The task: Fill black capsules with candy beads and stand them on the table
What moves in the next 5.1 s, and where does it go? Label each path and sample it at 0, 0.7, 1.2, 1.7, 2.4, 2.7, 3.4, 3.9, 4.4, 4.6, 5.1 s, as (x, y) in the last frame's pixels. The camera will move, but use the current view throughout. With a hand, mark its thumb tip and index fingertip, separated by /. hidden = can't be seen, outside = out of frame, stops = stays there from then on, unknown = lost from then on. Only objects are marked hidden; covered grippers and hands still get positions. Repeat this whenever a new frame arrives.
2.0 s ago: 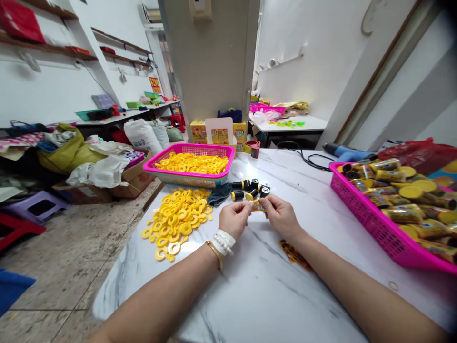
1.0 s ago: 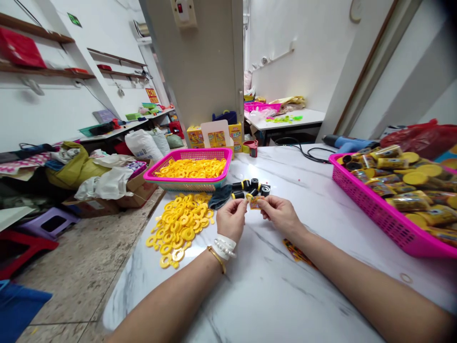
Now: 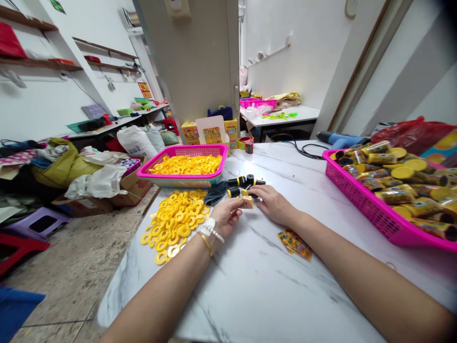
yellow printed label sleeve: (246, 202) (241, 200) (245, 202) (246, 202) (239, 203) (254, 213) (257, 213) stops
black capsule with yellow cap: (259, 184) (252, 197) (255, 202) (256, 202) (252, 204) (263, 213) stops
left hand: (244, 200)/(244, 200) (239, 196)/(236, 198) (245, 198)/(242, 203) (246, 197)/(243, 203) (252, 204)/(248, 204) (262, 210)/(258, 209) (269, 218)/(265, 214) (263, 214)/(260, 215) (265, 216)/(266, 212) (265, 216)/(266, 213) (264, 211)/(261, 217)
right hand: (260, 200)/(248, 192) (255, 204)/(249, 186) (253, 206)/(248, 198) (254, 207)/(254, 200) (258, 210)/(253, 195) (268, 219)/(267, 209) (266, 223)/(265, 215) (265, 224)/(265, 216) (266, 214)/(267, 216) (266, 212)/(266, 216) (264, 224)/(264, 209)

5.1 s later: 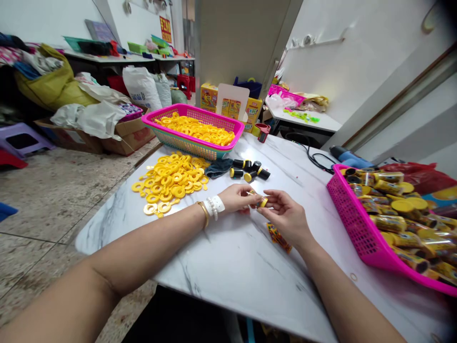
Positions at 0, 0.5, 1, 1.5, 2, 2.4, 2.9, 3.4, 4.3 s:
left hand: (267, 197)/(258, 202) (267, 195)/(259, 206) (269, 197)/(261, 195) (271, 200)/(266, 196) (268, 194)/(260, 197) (268, 199)/(264, 195) (268, 190)/(257, 203) (261, 187)/(251, 201) (251, 190)/(246, 197)
right hand: (260, 209)/(264, 195) (265, 208)/(267, 200) (265, 206)/(266, 194) (266, 202)/(267, 201) (266, 200)/(264, 194) (267, 201)/(265, 195) (265, 209)/(263, 197) (256, 213)/(256, 207) outside

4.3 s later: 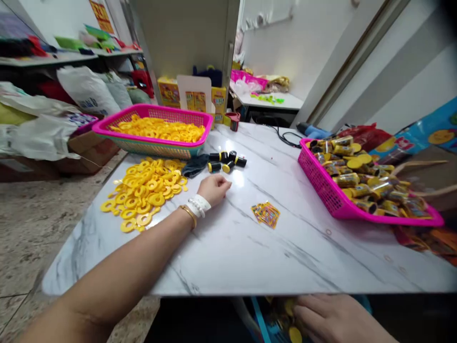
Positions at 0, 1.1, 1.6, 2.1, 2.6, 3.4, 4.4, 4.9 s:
black capsule with yellow cap: (241, 162) (245, 194) (243, 194) (242, 196) (242, 196) (242, 196) (247, 180) (249, 181)
yellow printed label sleeve: hidden hidden (265, 211) (237, 180) (248, 180) (242, 179) (234, 180) (235, 181)
left hand: (231, 181)/(227, 189) (243, 200)/(247, 191) (242, 189)/(241, 186) (238, 175)/(235, 183) (238, 175)/(239, 186) (248, 182)/(242, 185) (232, 177)/(232, 178) (231, 177)/(232, 179)
right hand: (308, 320)/(297, 325) (245, 200)/(244, 192) (268, 213)/(268, 215) (241, 185)/(243, 176) (256, 176)/(251, 190) (245, 183)/(243, 191) (250, 184)/(252, 174) (249, 184)/(251, 179)

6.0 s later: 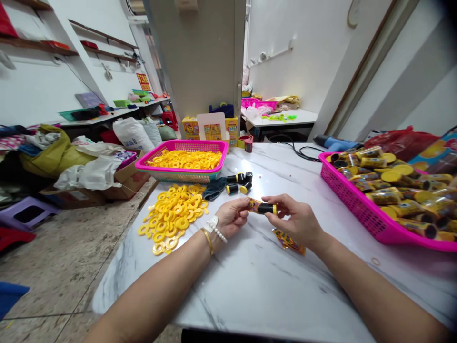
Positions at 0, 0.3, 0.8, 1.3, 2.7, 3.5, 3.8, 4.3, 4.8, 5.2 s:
black capsule with yellow cap: (266, 209) (269, 206) (260, 209) (260, 211) (259, 208) (260, 212) (262, 215) (261, 220) outside hidden
yellow printed label sleeve: (254, 206) (258, 205) (251, 206) (256, 211) (256, 207) (257, 211) (259, 214) (258, 218) outside hidden
left hand: (250, 200)/(250, 202) (254, 203)/(257, 203) (262, 209)/(258, 208) (260, 206)/(259, 209) (266, 214)/(265, 206) (259, 197)/(257, 215) (258, 199)/(262, 218) (263, 201)/(264, 222) (291, 235)/(276, 253) (264, 216)/(257, 225)
right hand: (269, 214)/(268, 204) (270, 213)/(269, 203) (265, 215)/(262, 203) (264, 217)/(264, 211) (264, 211)/(266, 206) (264, 212)/(260, 206) (267, 218)/(267, 212) (267, 220)/(266, 217) outside outside

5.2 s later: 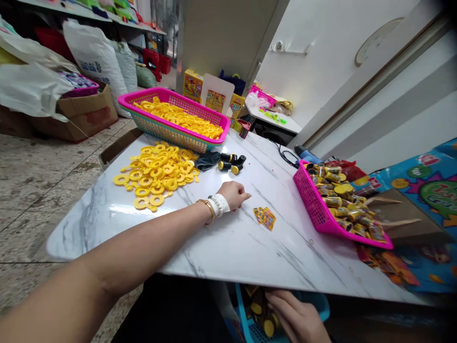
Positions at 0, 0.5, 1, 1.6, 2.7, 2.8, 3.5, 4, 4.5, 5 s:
yellow printed label sleeve: hidden (261, 212) (243, 181) (249, 186) (256, 181) (256, 181) (254, 181) (254, 182) (244, 178) (234, 171)
yellow printed label sleeve: hidden hidden (243, 189) (245, 202) stops
left hand: (250, 194)/(243, 200) (256, 195)/(247, 201) (246, 179)/(242, 183) (247, 183)/(241, 191) (248, 165)/(244, 172) (249, 164)/(247, 176) (255, 177)/(252, 181) (258, 175)/(246, 179) (248, 173)/(245, 176) (236, 167)/(235, 169)
right hand: (283, 302)/(267, 292) (265, 207)/(263, 207) (245, 180)/(244, 186) (251, 182)/(249, 188) (263, 177)/(256, 189) (264, 177)/(257, 189) (259, 180)/(254, 190) (260, 180)/(254, 188) (256, 168)/(251, 169) (238, 161)/(242, 155)

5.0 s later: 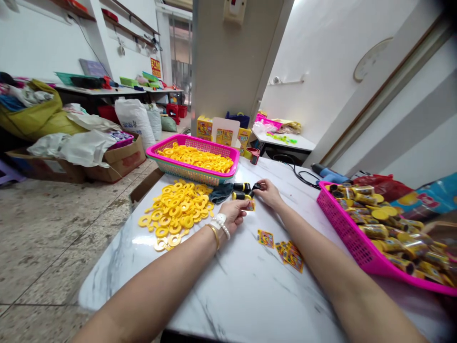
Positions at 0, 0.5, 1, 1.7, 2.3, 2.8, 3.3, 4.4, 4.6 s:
yellow printed label sleeve: (251, 205) (255, 209) (260, 213) (263, 212) (259, 217) (264, 215) (263, 219) hidden hidden
black capsule with yellow cap: (256, 187) (267, 211) (272, 214) (274, 214) (265, 217) (268, 215) (267, 220) hidden hidden
left hand: (252, 201)/(251, 202) (255, 206)/(256, 206) (260, 209)/(260, 211) (271, 211)/(264, 210) (268, 208)/(265, 213) (272, 209)/(266, 214) (269, 207)/(260, 220) (256, 211)/(253, 203) (240, 204)/(240, 194)
right hand: (254, 191)/(257, 184) (270, 209)/(264, 198) (268, 220)/(264, 204) (272, 221)/(268, 207) (270, 223)/(268, 214) (269, 222)/(270, 213) (271, 219)/(265, 212) unknown

